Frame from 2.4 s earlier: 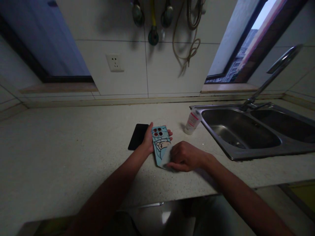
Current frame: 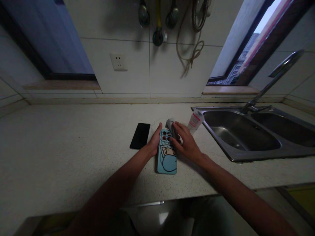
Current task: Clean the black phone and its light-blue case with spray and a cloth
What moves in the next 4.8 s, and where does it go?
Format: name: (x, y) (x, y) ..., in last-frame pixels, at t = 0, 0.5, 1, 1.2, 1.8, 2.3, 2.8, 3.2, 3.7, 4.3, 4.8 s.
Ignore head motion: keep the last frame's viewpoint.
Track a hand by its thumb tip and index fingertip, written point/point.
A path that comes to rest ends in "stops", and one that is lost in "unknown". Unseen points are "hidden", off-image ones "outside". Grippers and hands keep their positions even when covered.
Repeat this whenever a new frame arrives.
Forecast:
small white cloth: (172, 128) (163, 130) (161, 148) (159, 161) (171, 151) (170, 133) (165, 145) (158, 154) (159, 156) (156, 164) (163, 142)
right hand: (171, 138)/(171, 123) (167, 148)/(162, 134) (166, 162)/(161, 163) (165, 177)/(164, 178) (167, 157)/(175, 160) (175, 135)/(172, 129) (168, 149)/(166, 150) (166, 162)/(160, 158) (166, 161)/(160, 161) (162, 164)/(157, 165) (167, 144)/(163, 144)

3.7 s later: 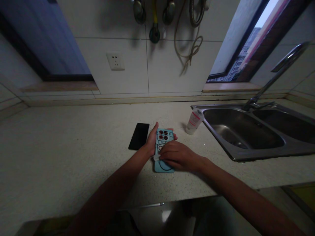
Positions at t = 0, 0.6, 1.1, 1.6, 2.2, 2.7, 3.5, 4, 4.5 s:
small white cloth: (157, 157) (154, 165) (162, 142) (162, 157) (171, 163) (173, 136) (172, 150) (172, 146) (171, 146)
right hand: (165, 162)/(159, 162) (161, 165)/(156, 166) (166, 145)/(162, 145) (167, 160)/(161, 161) (175, 166)/(174, 169) (175, 136)/(171, 131) (174, 151)/(164, 147) (173, 148)/(166, 143) (173, 148)/(167, 144)

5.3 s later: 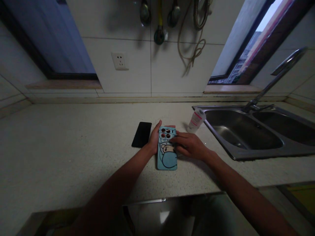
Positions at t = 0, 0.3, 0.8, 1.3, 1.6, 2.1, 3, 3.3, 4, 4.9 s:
light-blue cartoon phone case: (167, 147) (168, 148) (167, 148) (167, 148) (167, 147) (167, 147) (165, 142) (167, 139) (161, 133) (165, 134)
small white cloth: (174, 143) (174, 143) (174, 143) (168, 142) (174, 136) (174, 134) hidden hidden (182, 133) (194, 137)
left hand: (162, 121)/(175, 125) (162, 121)/(175, 125) (162, 122)/(175, 125) (161, 122)/(174, 126) (161, 122)/(174, 125) (161, 122)/(174, 125) (153, 119)/(166, 119) (153, 118)/(171, 120) (148, 116)/(164, 119) (167, 121)/(162, 124)
right hand: (176, 145)/(170, 143) (176, 145)/(169, 141) (176, 144)/(171, 143) (170, 144)/(164, 144) (178, 138)/(173, 137) (178, 135)/(173, 135) (168, 143)/(170, 149) (172, 138)/(177, 145) (181, 132)/(179, 132) (170, 140)/(166, 135)

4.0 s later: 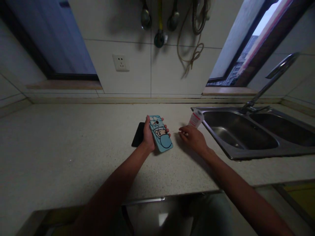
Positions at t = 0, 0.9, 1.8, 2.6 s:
light-blue cartoon phone case: (160, 133) (165, 134) (168, 142) (168, 142)
small white cloth: (181, 133) (192, 137) hidden (184, 132)
left hand: (148, 116)/(164, 119) (166, 121)/(162, 124) (162, 130)/(160, 133) (154, 132)/(145, 129)
right hand: (180, 132)/(178, 132) (170, 140)/(166, 135) (177, 136)/(177, 137) (185, 126)/(187, 130)

